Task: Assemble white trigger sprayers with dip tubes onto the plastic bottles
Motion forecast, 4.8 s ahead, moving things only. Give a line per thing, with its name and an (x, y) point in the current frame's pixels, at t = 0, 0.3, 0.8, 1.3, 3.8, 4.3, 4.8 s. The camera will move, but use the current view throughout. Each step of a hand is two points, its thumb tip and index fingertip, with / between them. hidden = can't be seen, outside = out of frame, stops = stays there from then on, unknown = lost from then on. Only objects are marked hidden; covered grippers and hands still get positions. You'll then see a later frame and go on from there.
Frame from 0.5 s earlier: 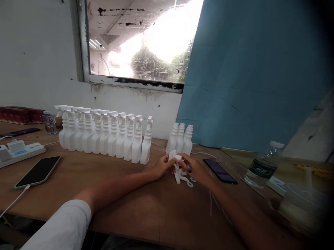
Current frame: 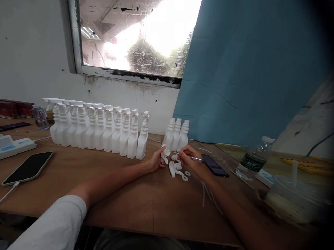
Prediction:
metal pick tool: (192, 158) (187, 163) (191, 157) (184, 166) hidden hidden (217, 144)
white plastic bottle: (142, 142) (142, 142) (142, 142) (142, 142) (175, 147) stops
white trigger sprayer: (146, 115) (146, 115) (146, 115) (146, 115) (218, 137) (218, 136) (214, 133)
right hand: (179, 151)/(182, 155) (176, 158)/(182, 164) (177, 154)/(182, 161) (173, 161)/(166, 158) (207, 139)/(203, 134) (206, 138)/(202, 133) (205, 136)/(199, 129)

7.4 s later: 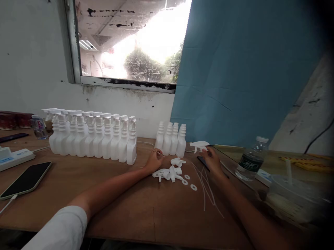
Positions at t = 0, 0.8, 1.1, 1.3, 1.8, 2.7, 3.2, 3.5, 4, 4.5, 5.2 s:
metal pick tool: hidden (199, 154) (179, 162) (188, 159) (183, 162) (176, 165) (181, 162) (182, 162) (173, 169) (193, 161) (172, 145)
white trigger sprayer: (199, 146) (185, 149) (166, 155) (161, 154) (161, 155) (159, 156) (160, 160) (160, 161) (157, 157) (156, 156) (160, 163)
left hand: (163, 157)/(162, 153) (170, 162)/(170, 155) (166, 157)/(167, 157) (159, 150)/(163, 157) (160, 150)/(162, 157) (159, 149)/(159, 156) (161, 155)/(160, 158) (162, 156)/(160, 158) (158, 149)/(159, 160) (156, 148)/(158, 154) (160, 157)/(160, 156)
right hand: (201, 148)/(203, 148) (191, 147)/(189, 149) (171, 157)/(168, 154) (184, 150)/(177, 150) (174, 159)/(173, 158) (167, 160)/(166, 163) (170, 160)/(172, 166) (170, 160)/(173, 166) (166, 167)/(159, 162) (182, 156)/(177, 159) (162, 143)/(162, 148)

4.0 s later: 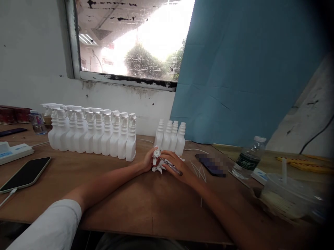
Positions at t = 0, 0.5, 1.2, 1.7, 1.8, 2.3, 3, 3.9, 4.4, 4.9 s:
metal pick tool: (172, 167) (192, 159) (171, 143) (140, 123) (150, 125) (205, 145) hidden hidden hidden hidden
white plastic bottle: (130, 144) (130, 144) (130, 144) (130, 145) (135, 144) (171, 145) (167, 151) (147, 134) (150, 135) (151, 135)
white trigger sprayer: (132, 117) (132, 117) (132, 117) (133, 118) (143, 117) (204, 135) (216, 144) (219, 134) (209, 138) (199, 142)
thin dip tube: hidden hidden hidden hidden hidden hidden (197, 145) (204, 168) (208, 176) (209, 179)
left hand: (158, 146)/(158, 157) (156, 145)/(157, 151) (159, 155)/(160, 154) (159, 153)/(158, 153) (159, 153)/(157, 152) (162, 152)/(157, 144) (154, 145)/(158, 151) (151, 146)/(147, 143) (154, 147)/(148, 142) (153, 143)/(148, 141)
right hand: (165, 164)/(159, 159) (181, 154)/(176, 157) (161, 141)/(161, 145) (133, 124)/(137, 123) (141, 123)/(145, 124) (193, 135)/(195, 138) (205, 149)/(204, 141) (215, 132)/(214, 141) (202, 138)/(207, 146) (197, 146)/(197, 147)

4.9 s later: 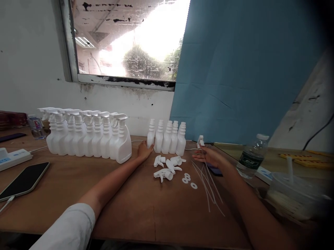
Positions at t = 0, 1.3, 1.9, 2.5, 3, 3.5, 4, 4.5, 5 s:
metal pick tool: hidden (179, 153) (171, 163) (169, 162) (175, 160) (173, 166) (196, 156) (150, 133) (134, 124)
white trigger sprayer: (200, 142) (156, 155) (157, 157) (156, 158) (155, 159) (155, 158) (153, 157) hidden hidden
left hand: (154, 144)/(149, 142) (154, 146)/(157, 154) (157, 147)/(154, 152) (158, 149)/(154, 153) (159, 149)/(157, 155) (157, 149)/(156, 154) (152, 151)/(152, 153) (154, 152)/(154, 153) (151, 149)/(150, 148)
right hand: (198, 145)/(198, 147) (174, 146)/(170, 150) (163, 161)/(167, 165) (162, 160)/(168, 165) (164, 157)/(168, 161) (163, 163)/(156, 159) (184, 159)/(186, 170) (140, 135)/(140, 133) (124, 124)/(130, 126)

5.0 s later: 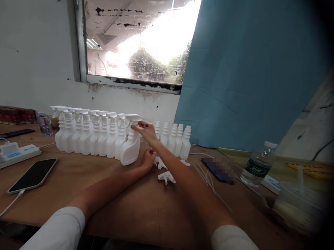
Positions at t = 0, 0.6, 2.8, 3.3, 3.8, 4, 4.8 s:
metal pick tool: (141, 126) (214, 144) hidden hidden (179, 163) (173, 164) (181, 165)
white plastic bottle: (130, 148) (177, 147) (145, 134) (149, 136) stops
white trigger sprayer: (134, 119) (212, 135) (203, 149) (201, 146) (166, 156) (162, 158) (158, 162)
left hand: (156, 150)/(154, 150) (170, 157)/(163, 146) (147, 144)/(143, 141) (147, 145)/(143, 140) (162, 157)/(161, 152) (161, 157)/(162, 154) (158, 152)/(156, 157)
right hand: (131, 125)/(137, 127) (200, 132)/(201, 137) (201, 151)/(202, 151) (203, 147)/(202, 147) (168, 158)/(169, 160) (163, 162)/(163, 162) (170, 160)/(172, 164)

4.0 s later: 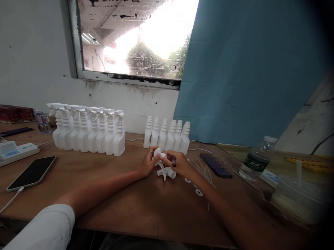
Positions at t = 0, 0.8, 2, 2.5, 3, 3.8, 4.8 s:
metal pick tool: (171, 160) (179, 161) (175, 166) (172, 171) (197, 153) (193, 155) (195, 121)
white plastic bottle: (119, 140) (119, 140) (119, 140) (119, 140) (119, 140) (120, 141) (161, 147)
white trigger sprayer: (160, 154) (157, 158) (155, 160) (155, 159) (148, 155) (142, 159) (142, 159)
white trigger sprayer: (119, 114) (119, 114) (119, 114) (119, 114) (119, 114) (121, 109) (194, 111)
left hand: (159, 154)/(160, 150) (156, 148)/(155, 154) (160, 151)/(156, 158) (156, 148)/(155, 154) (147, 145)/(147, 148) (123, 112)/(125, 109) (162, 146)/(168, 137)
right hand: (161, 158)/(162, 159) (168, 156)/(170, 160) (163, 164)/(163, 165) (164, 165)/(157, 162) (185, 149)/(185, 160) (184, 150)/(183, 156) (184, 114)/(173, 116)

